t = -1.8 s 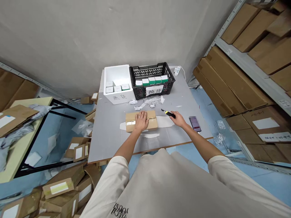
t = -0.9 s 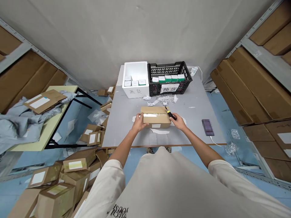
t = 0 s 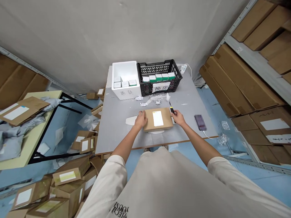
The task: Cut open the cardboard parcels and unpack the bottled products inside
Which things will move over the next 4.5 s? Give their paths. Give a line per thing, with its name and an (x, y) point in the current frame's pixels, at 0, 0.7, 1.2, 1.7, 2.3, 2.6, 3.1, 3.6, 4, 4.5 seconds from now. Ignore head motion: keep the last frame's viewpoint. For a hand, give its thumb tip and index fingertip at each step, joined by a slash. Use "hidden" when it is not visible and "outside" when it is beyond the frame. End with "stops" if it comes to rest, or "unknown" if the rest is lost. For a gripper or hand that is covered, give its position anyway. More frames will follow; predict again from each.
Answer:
black and yellow utility knife: (172, 110) (172, 111) (175, 109) (165, 107) (151, 112) (151, 112) (151, 111) (151, 111) (158, 111) (164, 112)
left hand: (148, 118)/(146, 112) (150, 126)/(145, 115) (148, 118)/(144, 111) (151, 122)/(152, 116) stops
right hand: (172, 114)/(173, 112) (172, 115)/(173, 114) (174, 110)/(174, 109) (168, 109)/(165, 109) (153, 112)/(153, 114) (153, 112)/(154, 114) (153, 112)/(153, 113) (153, 112)/(153, 113) (159, 112)/(159, 113) (165, 113)/(165, 113)

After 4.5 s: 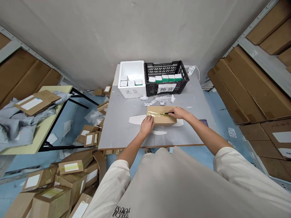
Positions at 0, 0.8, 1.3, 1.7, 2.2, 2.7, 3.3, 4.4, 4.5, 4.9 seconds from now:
black and yellow utility knife: (168, 113) (190, 111) (188, 114) (185, 112) (181, 112) (188, 118) (186, 117) (184, 116) (185, 116) (187, 115)
left hand: (155, 122)/(154, 117) (155, 122)/(156, 118) (168, 123)/(168, 115) (168, 124)/(168, 115) (167, 124)/(168, 115) (168, 124)/(168, 114) (167, 114)/(168, 108) (169, 113)/(168, 105) stops
right hand: (169, 114)/(169, 115) (192, 113)/(192, 114) (191, 115)/(191, 117) (188, 114)/(187, 115) (185, 113)/(185, 114) (188, 119)/(188, 121) (188, 119)/(185, 117) (186, 118)/(184, 114) stops

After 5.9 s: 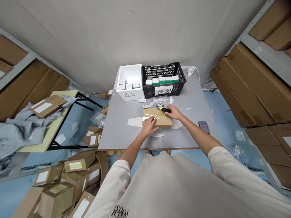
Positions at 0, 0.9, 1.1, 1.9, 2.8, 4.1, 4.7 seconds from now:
small cardboard parcel: (157, 118) (154, 118) (155, 118) (150, 118) stops
black and yellow utility knife: (165, 110) (165, 115) (168, 113) (168, 120) (169, 115) (177, 119) (171, 120)
left hand: (157, 127)/(157, 119) (153, 117)/(152, 113) (163, 121)/(157, 111) (157, 127)/(159, 116) (157, 126)/(158, 118) (158, 120)/(158, 111) (156, 116)/(157, 109)
right hand: (166, 113)/(166, 110) (166, 119)/(167, 117) (168, 116)/(169, 114) (166, 117)/(168, 118) (172, 116)/(171, 116) (176, 119)/(177, 120) (173, 123)/(171, 119)

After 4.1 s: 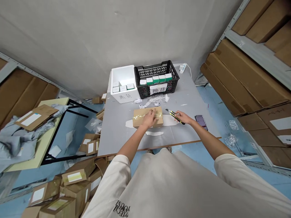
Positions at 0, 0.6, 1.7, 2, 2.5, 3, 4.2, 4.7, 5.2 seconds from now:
black and yellow utility knife: (175, 116) (169, 117) (174, 111) (178, 113) (181, 115) (170, 123) stops
left hand: (156, 119)/(156, 110) (154, 115)/(154, 107) (154, 116)/(154, 110) (148, 121)/(147, 116) (146, 124)/(145, 118) (139, 122)/(135, 116) (138, 123)/(136, 117) (137, 131)/(138, 128) (141, 135)/(146, 125)
right hand: (174, 115)/(175, 116) (171, 120)/(169, 116) (176, 115)/(176, 111) (179, 118)/(180, 116) (180, 119)/(182, 117) (162, 116)/(161, 111) (155, 107)/(158, 108) (152, 111)/(158, 108) (151, 115)/(157, 106)

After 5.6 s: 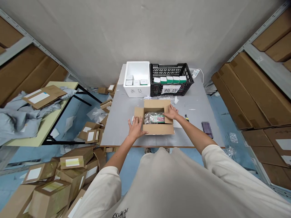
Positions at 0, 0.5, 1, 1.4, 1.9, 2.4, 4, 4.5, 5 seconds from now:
green and white product carton: (159, 119) (159, 119) (159, 119) (159, 119) (162, 116) (161, 117) (196, 94) (185, 115) (185, 116)
left hand: (147, 132)/(143, 118) (147, 131)/(145, 115) (147, 127)/(149, 109) (148, 126)/(150, 109) (147, 127)/(149, 109) (146, 127)/(149, 109) (146, 127)/(150, 110) (147, 125)/(149, 113) (147, 124)/(136, 109)
right hand: (163, 113)/(168, 106) (180, 112)/(180, 109) (182, 114)/(183, 114) (180, 113)/(179, 110) (155, 122)/(153, 122) (154, 122)/(149, 117) (195, 99)/(209, 83) (184, 118)/(187, 109) (181, 123)/(181, 114)

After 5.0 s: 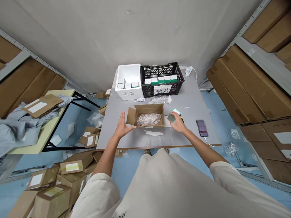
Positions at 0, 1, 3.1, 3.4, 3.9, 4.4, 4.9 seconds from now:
small cardboard parcel: (148, 117) (132, 110) (124, 110) stops
green and white product carton: (174, 116) (168, 116) (164, 126) (163, 126) (159, 117) stops
left hand: (136, 126)/(124, 112) (120, 117)/(117, 111) (162, 127)/(162, 121) (163, 126)/(162, 120) (162, 122)/(158, 114) (157, 123)/(157, 113) (157, 124)/(155, 111)
right hand: (171, 123)/(170, 114) (141, 115)/(142, 109) (169, 122)/(169, 121) (168, 122)/(168, 120) (163, 120)/(163, 117) (162, 123)/(159, 114) (162, 115)/(161, 113)

